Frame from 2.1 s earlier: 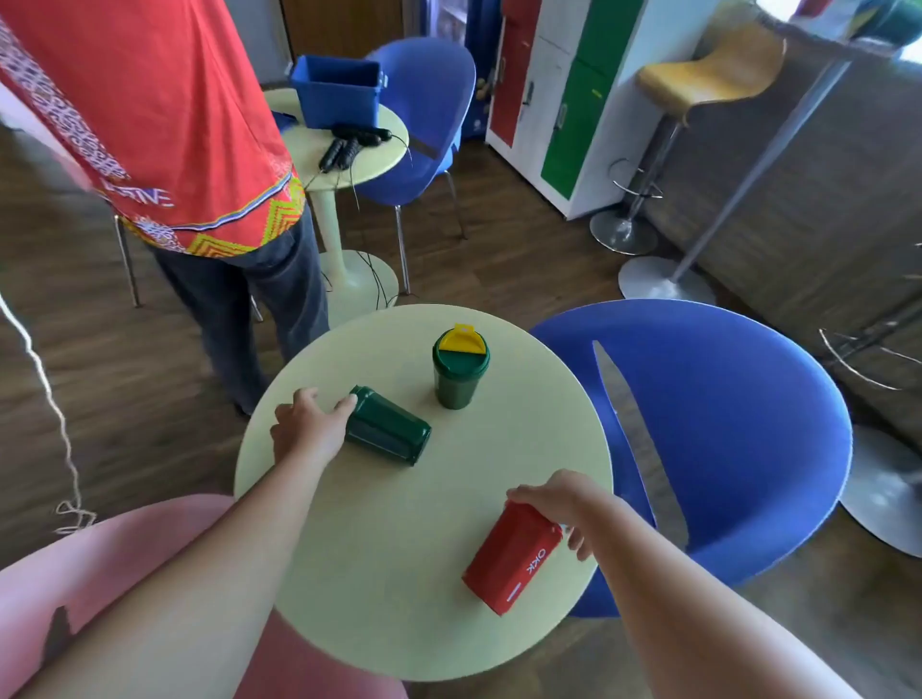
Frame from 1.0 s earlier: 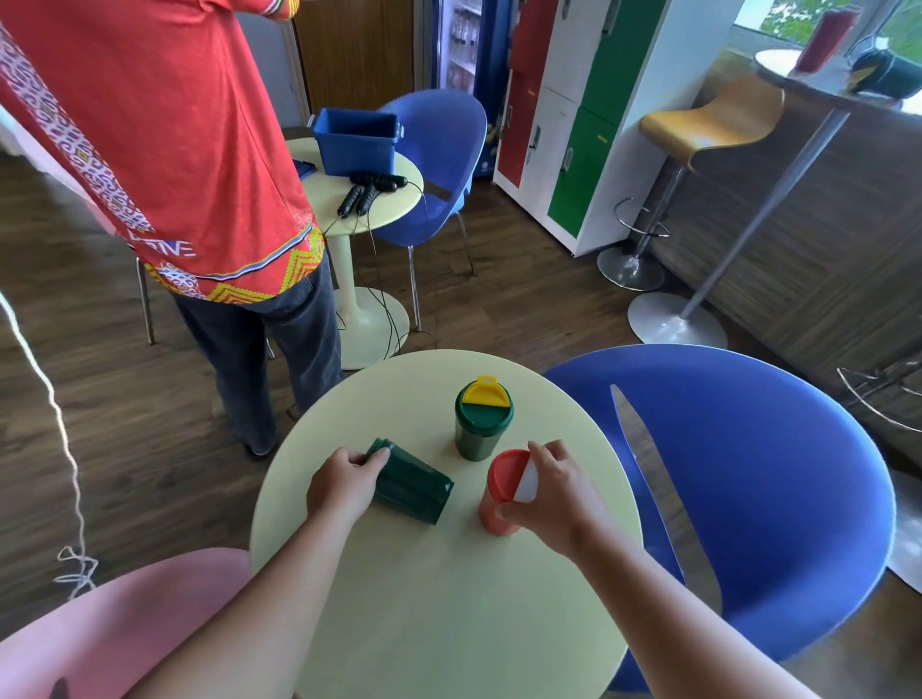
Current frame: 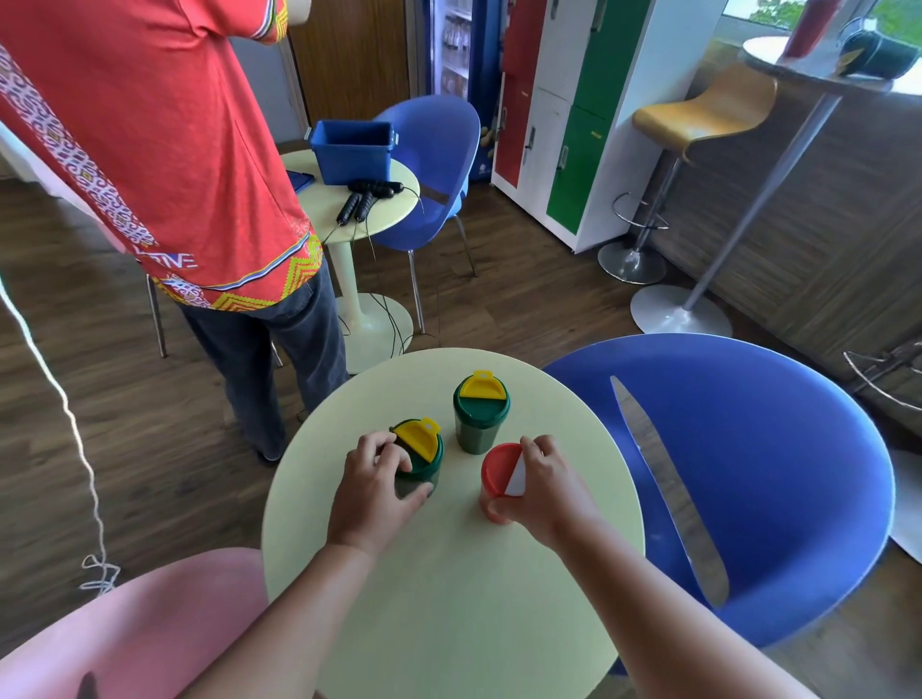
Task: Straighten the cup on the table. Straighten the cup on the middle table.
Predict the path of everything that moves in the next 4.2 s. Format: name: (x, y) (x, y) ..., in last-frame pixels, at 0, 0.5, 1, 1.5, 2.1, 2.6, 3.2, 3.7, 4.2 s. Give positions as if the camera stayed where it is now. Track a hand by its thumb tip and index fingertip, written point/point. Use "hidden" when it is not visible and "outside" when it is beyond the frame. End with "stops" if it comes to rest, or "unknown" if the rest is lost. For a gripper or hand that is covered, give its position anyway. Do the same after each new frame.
green cup with yellow lid flap: (418, 458) (413, 466) (421, 463) (444, 454) (449, 453) (450, 458) (485, 462) hidden hidden
red cup with white lid flap: (503, 481) (503, 481) (503, 481) (503, 464) (504, 456) (508, 459) (536, 451) hidden hidden
left hand: (424, 493)/(402, 480) (417, 439)/(433, 429) (404, 450)/(399, 437) (424, 445)/(417, 431) (431, 445)/(422, 434) (444, 430)/(413, 414) (719, 392)/(678, 352) outside outside
right hand: (488, 507)/(523, 440) (488, 505)/(524, 437) (490, 505)/(526, 433) (494, 491)/(532, 415) (495, 483)/(525, 413) (496, 481)/(533, 406) (757, 447)/(807, 382) outside outside

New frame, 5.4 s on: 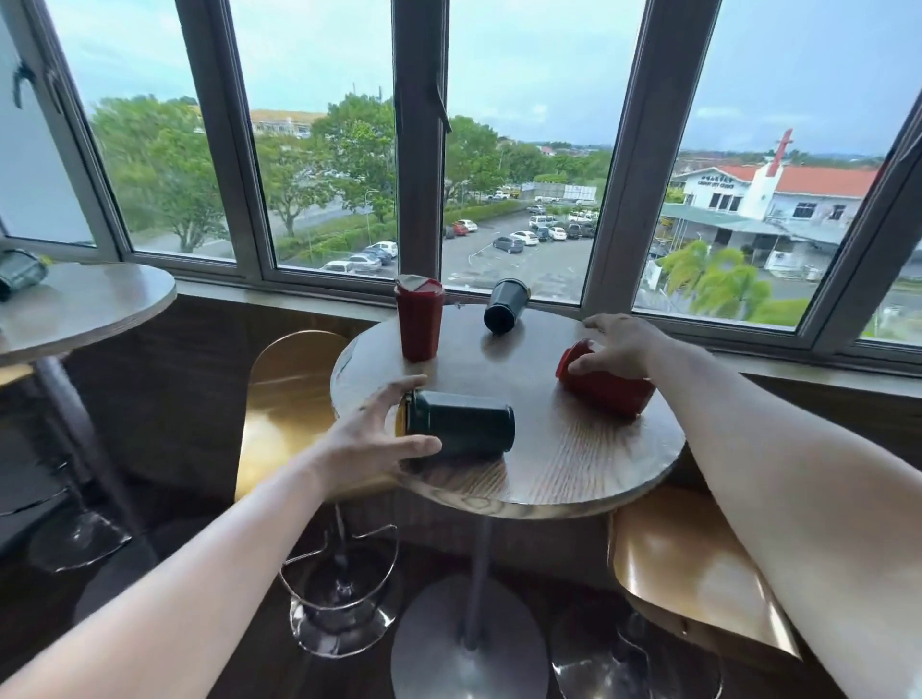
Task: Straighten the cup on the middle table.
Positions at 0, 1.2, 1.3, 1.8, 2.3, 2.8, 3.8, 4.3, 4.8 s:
green cup with yellow lid flap: (458, 427) (492, 348) stops
red cup with white lid flap: (605, 383) (607, 380) (605, 381) (584, 354) (569, 350) (571, 355) (546, 353) stops
red cup with white lid flap: (419, 319) (419, 319) (419, 319) (419, 319) (419, 319) (419, 319) (419, 319) (421, 322) (450, 320)
left hand: (440, 445)/(427, 379) (519, 329)/(490, 300) (516, 322)/(489, 301) (495, 323)/(488, 301) (495, 325)/(488, 302) (497, 325)/(489, 300) (509, 323)/(484, 298) (421, 268)/(401, 268) (444, 274)/(439, 286)
right hand: (567, 372)/(588, 325) (575, 370)/(580, 352) (575, 366)/(579, 354) (565, 345)/(583, 304) (549, 354)/(596, 304) (582, 309)/(567, 305) (580, 318)/(580, 329) (570, 313)/(578, 332) (570, 313)/(576, 333)

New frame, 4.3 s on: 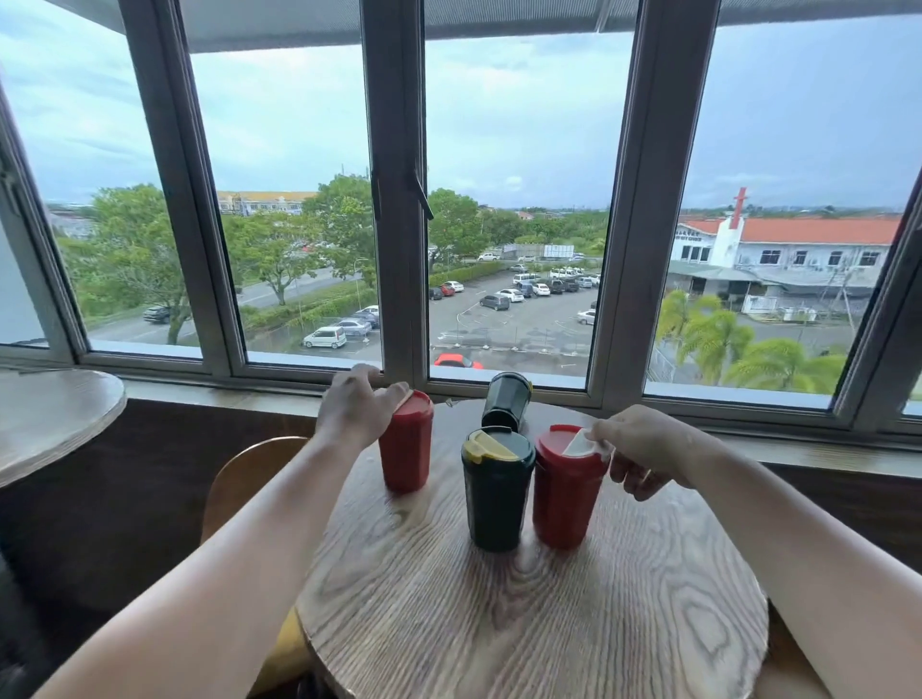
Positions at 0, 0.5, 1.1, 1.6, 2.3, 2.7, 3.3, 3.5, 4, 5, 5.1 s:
red cup with white lid flap: (406, 442) (441, 434) (498, 416) stops
green cup with yellow lid flap: (506, 401) (506, 401) (506, 401) (506, 401) (509, 401) (536, 399) (558, 407) (556, 408) (552, 415) stops
left hand: (402, 385)/(379, 382) (431, 387)/(427, 401) (483, 397)/(474, 408) (481, 398)/(470, 409) (482, 396)/(472, 408) (484, 396)/(472, 406) (482, 396)/(476, 402) (479, 397)/(484, 395) (476, 393)/(480, 397) (427, 337)/(405, 324) (354, 348)/(336, 331)
right hand: (592, 435)/(606, 461) (592, 436)/(603, 462) (590, 434)/(605, 463) (548, 376)/(565, 391) (493, 384)/(516, 390) (535, 397)/(535, 355) (576, 395)/(561, 370) (565, 385)/(561, 399) (560, 400)/(551, 408) (452, 343)/(450, 310) (394, 351)/(391, 315)

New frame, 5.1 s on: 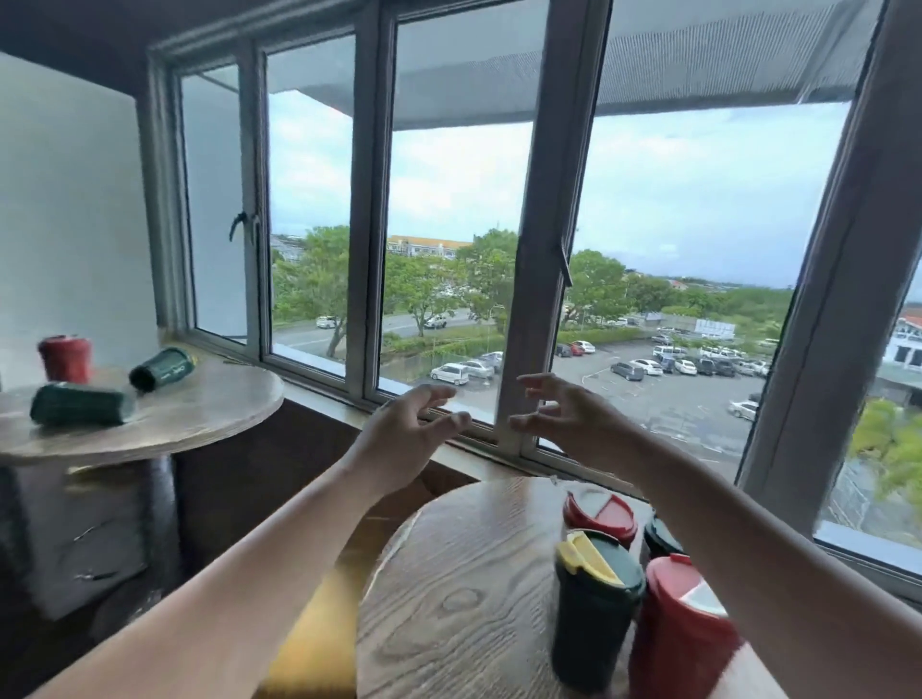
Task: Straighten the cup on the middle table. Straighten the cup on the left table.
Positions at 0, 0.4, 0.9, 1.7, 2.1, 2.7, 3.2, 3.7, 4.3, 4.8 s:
red cup with white lid flap: (66, 359) (66, 359) (66, 359) (66, 359) (56, 362) (60, 365) (59, 363) (58, 365) (103, 363) (128, 362)
green cup with yellow lid flap: (161, 369) (161, 369) (161, 369) (161, 369) (161, 369) (150, 364) (150, 351) (137, 345) (126, 338) (114, 329)
left hand: (459, 413)/(448, 389) (177, 398)/(188, 380) (40, 383)/(47, 374) (49, 333)/(53, 328) (77, 330)/(87, 326) (82, 334)/(95, 335) (66, 338)/(93, 337) (74, 335)/(88, 336) (90, 335)/(94, 344) (118, 334)/(117, 345)
right hand: (499, 422)/(505, 383) (250, 412)/(273, 376) (131, 380)/(152, 357) (130, 347)/(151, 339) (144, 349)/(169, 350) (137, 357)/(175, 360) (151, 373)/(199, 338) (179, 337)/(185, 340) stops

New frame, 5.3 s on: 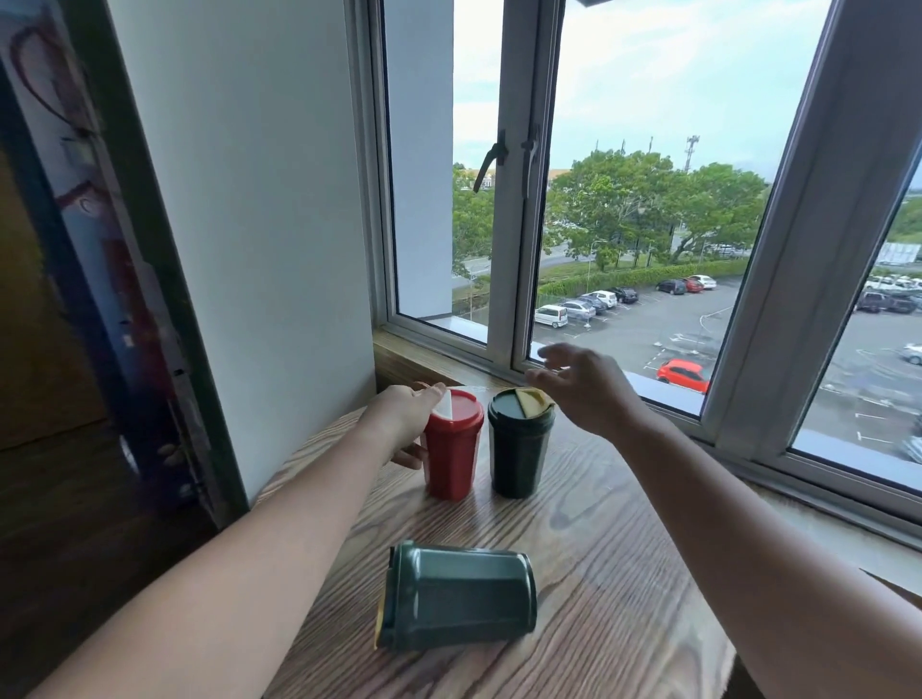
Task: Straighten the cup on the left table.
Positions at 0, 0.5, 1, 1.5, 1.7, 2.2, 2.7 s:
red cup with white lid flap: (452, 445) (448, 438) (447, 417) (448, 443) stops
green cup with yellow lid flap: (455, 597) (459, 601) (471, 512) (504, 519) (504, 521) (508, 515) (509, 514)
right hand: (527, 375)/(537, 360) (406, 644)/(361, 531) (462, 531)/(445, 457) (508, 540)/(509, 471) (485, 522)/(497, 455) (538, 508)/(507, 472) (501, 541)/(524, 465)

